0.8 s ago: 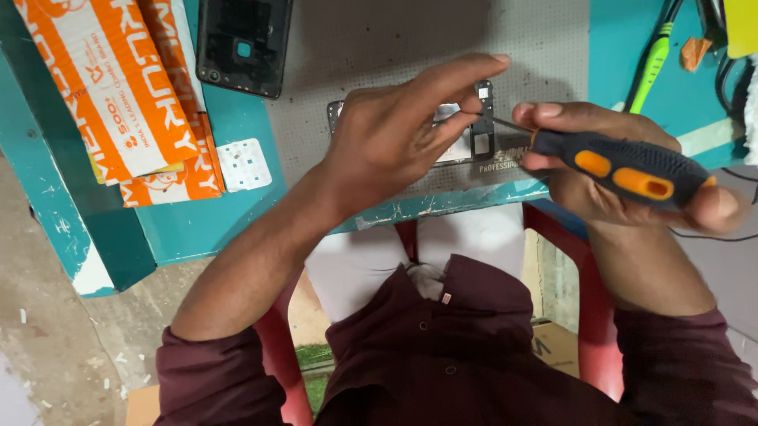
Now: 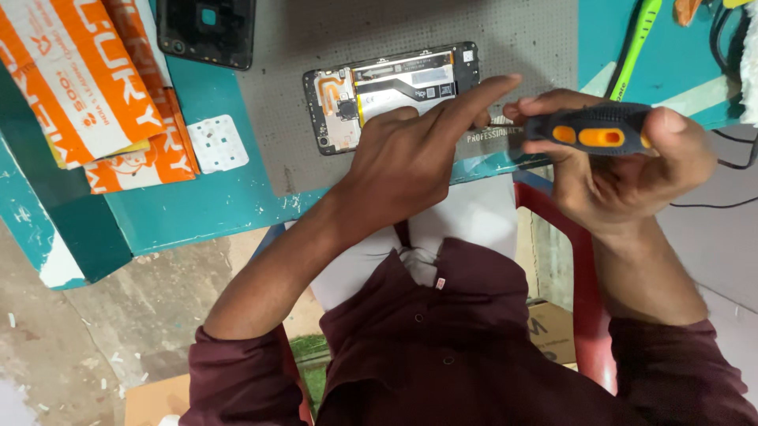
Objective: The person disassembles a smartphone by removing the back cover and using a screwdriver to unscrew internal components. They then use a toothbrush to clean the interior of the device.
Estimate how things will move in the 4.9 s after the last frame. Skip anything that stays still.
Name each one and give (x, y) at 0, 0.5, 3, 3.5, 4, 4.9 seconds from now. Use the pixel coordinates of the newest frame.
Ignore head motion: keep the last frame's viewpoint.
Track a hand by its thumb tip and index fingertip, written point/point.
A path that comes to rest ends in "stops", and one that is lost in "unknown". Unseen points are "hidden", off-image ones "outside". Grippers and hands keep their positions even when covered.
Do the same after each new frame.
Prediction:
black and orange screwdriver: (580, 130) (572, 129) (559, 114) (574, 130) (591, 118) (562, 122)
left hand: (441, 130)/(501, 80) (438, 127)/(491, 76) (321, 6)/(302, 25) outside/(345, 1) (364, 31)/(373, 9) (397, 48)/(389, 30)
right hand: (564, 125)/(649, 122) (552, 127)/(637, 118) (500, 149)/(617, 108) (522, 149)/(637, 114) (527, 149)/(674, 107) (512, 143)/(621, 108)

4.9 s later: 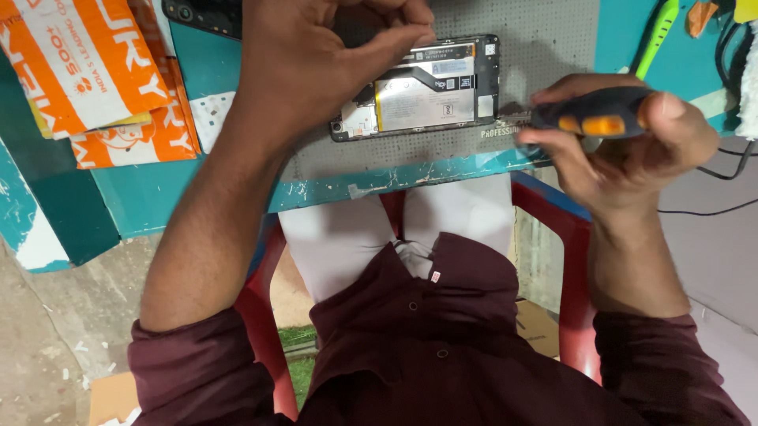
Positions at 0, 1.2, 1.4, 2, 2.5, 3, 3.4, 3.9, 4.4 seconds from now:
black and orange screwdriver: (580, 116) (577, 112) (582, 106) (578, 109) (575, 117) (578, 107) (566, 112) (603, 82) (604, 147)
left hand: (420, 33)/(416, 14) (426, 34)/(422, 16) (429, 35)/(424, 17) (428, 37)/(423, 11) (420, 21)/(417, 8) (439, 21)/(431, 10) (460, 118)/(479, 68) (457, 124)/(462, 56) (461, 135)/(459, 57)
right hand: (522, 137)/(649, 101) (523, 140)/(642, 86) (506, 143)/(645, 96) (527, 131)/(638, 93) (509, 147)/(634, 109) (513, 129)/(643, 97) (530, 121)/(619, 90) (558, 91)/(697, 89) (540, 141)/(707, 167)

